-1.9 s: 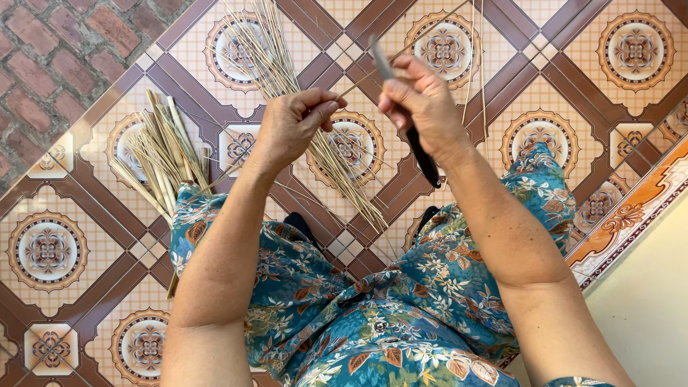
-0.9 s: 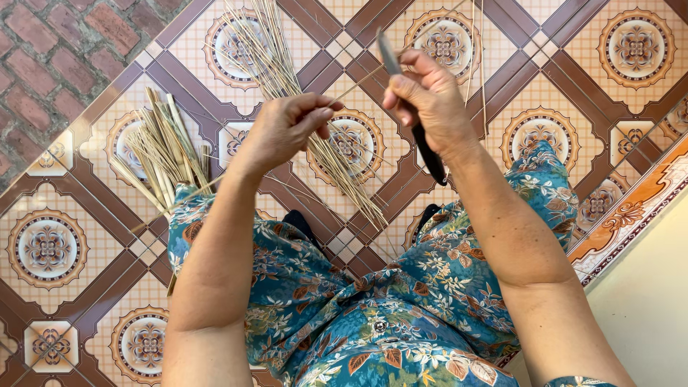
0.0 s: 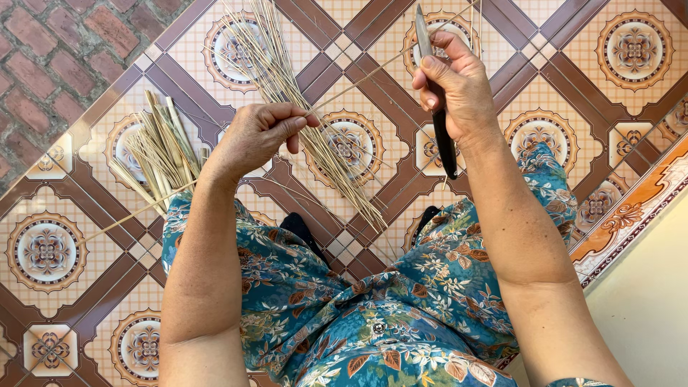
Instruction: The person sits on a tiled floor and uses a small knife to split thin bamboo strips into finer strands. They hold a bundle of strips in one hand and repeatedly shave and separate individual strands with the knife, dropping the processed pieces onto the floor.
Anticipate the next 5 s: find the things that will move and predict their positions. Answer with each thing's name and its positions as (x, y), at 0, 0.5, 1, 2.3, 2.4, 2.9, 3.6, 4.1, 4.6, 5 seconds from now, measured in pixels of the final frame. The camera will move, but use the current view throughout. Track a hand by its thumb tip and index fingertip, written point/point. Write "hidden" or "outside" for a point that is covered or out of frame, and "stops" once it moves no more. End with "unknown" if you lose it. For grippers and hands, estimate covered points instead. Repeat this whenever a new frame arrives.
small knife with black handle: (435, 92) (405, 115) (473, 77) (378, 131) (376, 132) (407, 104) (409, 124) (382, 131) (493, 70) (397, 131)
long thin bamboo strip: (282, 127) (278, 137) (272, 132) (267, 128) (265, 123) (252, 143) (358, 96) (338, 92) (295, 117) (301, 133)
left hand: (302, 120)/(314, 124) (324, 114)/(333, 117) (306, 114)/(315, 116) (319, 101)/(320, 95) (314, 97)/(316, 95) (325, 103)/(323, 97) (339, 109)/(353, 104) (332, 102)/(341, 100) (311, 107)/(319, 108) (329, 114)/(339, 105)
right hand: (428, 56)/(426, 41) (390, 81)/(386, 69) (473, 24)/(474, 8) (352, 106)/(345, 83) (349, 114)/(344, 92) (388, 86)/(382, 46) (389, 89)/(386, 62) (358, 105)/(349, 83) (505, 18)/outside (376, 101)/(369, 80)

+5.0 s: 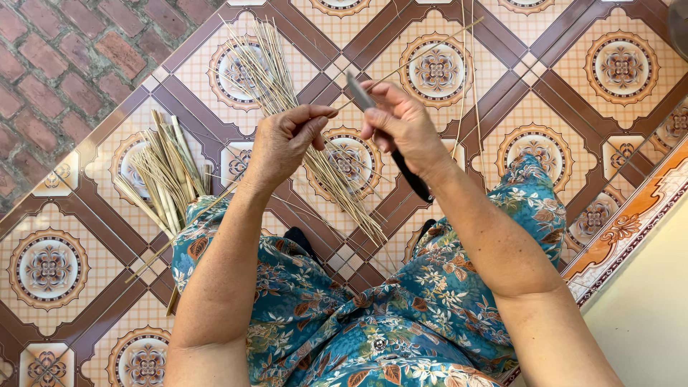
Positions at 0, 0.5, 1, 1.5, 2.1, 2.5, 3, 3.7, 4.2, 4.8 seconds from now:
small knife with black handle: (388, 138) (462, 92) (456, 88) (383, 130) (401, 121) (399, 124) (466, 80) (431, 102) (405, 124) (396, 131)
long thin bamboo strip: (299, 140) (274, 138) (325, 105) (335, 103) (343, 98) (346, 99) (351, 89) (340, 111) (336, 125) (338, 121)
left hand: (325, 122)/(334, 114) (289, 116)/(297, 113) (296, 121)/(306, 117) (319, 116)/(326, 115) (323, 116)/(331, 111) (324, 118)/(334, 111) (305, 120)/(314, 115) (316, 129)/(326, 131) (326, 137)/(336, 136) (332, 132)/(344, 131)
right hand: (368, 110)/(361, 91) (463, 52)/(459, 34) (452, 51)/(452, 23) (365, 103)/(356, 81) (385, 87)/(379, 71) (383, 94)/(378, 76) (468, 40)/(463, 25) (417, 72)/(417, 46) (384, 95)/(378, 75) (377, 103)/(369, 87)

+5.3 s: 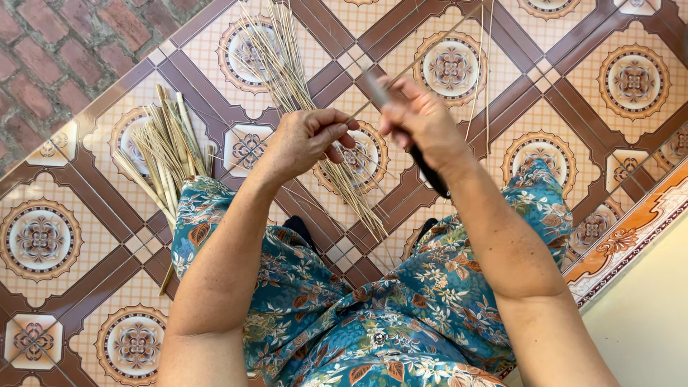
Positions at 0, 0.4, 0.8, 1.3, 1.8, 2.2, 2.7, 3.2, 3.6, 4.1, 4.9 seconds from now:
small knife with black handle: (405, 134) (493, 69) (435, 103) (399, 138) (437, 115) (410, 129) (444, 122) (404, 134) (398, 138) (415, 126) (477, 96)
long thin bamboo strip: (368, 104) (402, 72) (393, 73) (368, 106) (383, 84) (380, 87) (379, 92) (376, 96) (378, 93) (382, 91) (388, 87)
left hand: (345, 126)/(354, 126) (351, 112)/(358, 116) (351, 114)/(358, 118) (346, 122)/(353, 128) (333, 128)/(340, 138) (334, 131)/(343, 142) (331, 137)/(339, 151) (330, 140)/(340, 153) (329, 136)/(341, 149) (322, 136)/(336, 147) (313, 138)/(326, 149)
right hand: (391, 106)/(384, 87) (494, 27)/(492, 3) (425, 67)/(423, 54) (381, 112)/(377, 86) (426, 76)/(423, 46) (393, 98)/(385, 79) (430, 81)/(425, 53) (384, 105)/(376, 89) (381, 112)/(374, 95) (405, 95)/(398, 79) (480, 55)/(476, 32)

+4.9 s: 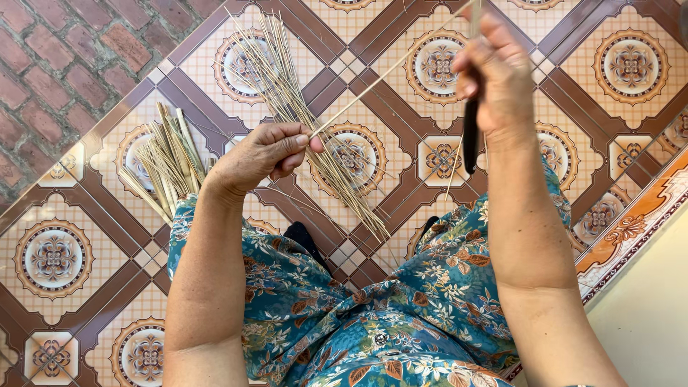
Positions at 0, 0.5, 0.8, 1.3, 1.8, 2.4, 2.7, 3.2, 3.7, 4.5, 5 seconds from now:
small knife with black handle: (473, 84) (427, 106) (475, 85) (474, 83) (532, 62) hidden hidden hidden (386, 127) (379, 153) (358, 162)
long thin bamboo strip: (381, 80) (385, 76) (390, 78) (386, 77) (367, 82) hidden hidden hidden hidden (350, 112) (342, 107)
left hand: (307, 136)/(321, 147) (313, 133)/(327, 137) (309, 134)/(323, 136) (301, 137)/(313, 136) (267, 142)/(281, 141) (339, 90)/(343, 89) (316, 93)/(322, 88) (349, 96)/(341, 112) (364, 116)/(345, 60) (301, 145)/(314, 144) (314, 136)/(323, 124)
right hand: (472, 41)/(467, 18) (416, 70)/(411, 57) (474, 33)/(471, 17) (472, 34)/(471, 17) (549, 10)/outside (352, 77)/(345, 57) (354, 84)/(347, 63) (344, 88)/(335, 68) (366, 100)/(357, 74) (358, 128)/(349, 101) (330, 141)/(320, 116)

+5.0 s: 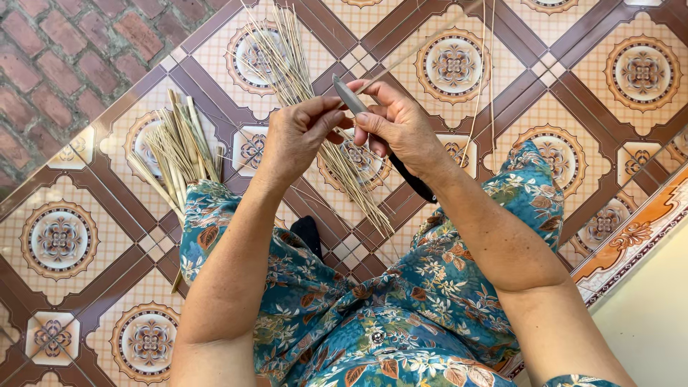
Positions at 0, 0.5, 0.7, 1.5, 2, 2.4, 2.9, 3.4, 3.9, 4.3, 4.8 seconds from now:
small knife with black handle: (384, 140) (377, 140) (379, 139) (406, 116) (401, 124) (408, 114) (383, 134) (383, 129) (434, 90) (406, 113) (447, 83)
long thin bamboo strip: (371, 82) (365, 79) (370, 77) (390, 63) (394, 63) (402, 58) (378, 65) (377, 69) (380, 77) (384, 65) (391, 67)
left hand: (340, 111)/(349, 101) (339, 106)/(342, 105) (343, 108)/(340, 107) (346, 108)/(346, 96) (337, 111)/(337, 104) (337, 118)/(332, 101) (343, 107)/(357, 115) (339, 111)/(354, 121) (337, 119)/(351, 129) (331, 116)/(345, 127) (316, 124)/(329, 135)
right hand: (357, 115)/(347, 91) (353, 117)/(343, 92) (352, 114)/(344, 88) (386, 88)/(374, 76) (382, 96)/(374, 75) (391, 86)/(385, 66) (362, 112)/(353, 84) (366, 112)/(353, 89) (420, 58)/(407, 47) (387, 89)/(377, 67) (436, 44)/(429, 29)

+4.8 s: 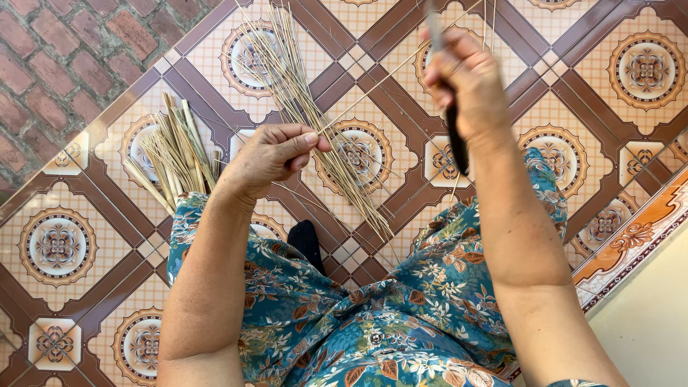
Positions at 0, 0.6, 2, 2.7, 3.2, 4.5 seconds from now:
small knife with black handle: (447, 91) (455, 90) (467, 78) (506, 77) (396, 130) (417, 135)
long thin bamboo strip: (389, 75) (386, 76) (384, 67) (265, 37) (127, 56) (288, 97)
left hand: (313, 135)/(327, 146) (291, 142)/(302, 155) (299, 129)/(311, 126) (239, 58)/(247, 54) (119, 51)/(102, 31) (191, 31)/(187, 36)
right hand: (436, 51)/(428, 36) (447, 56)/(441, 36) (468, 35)/(464, 15) (493, 38)/(495, 26) (370, 108)/(365, 89) (391, 138)/(392, 130)

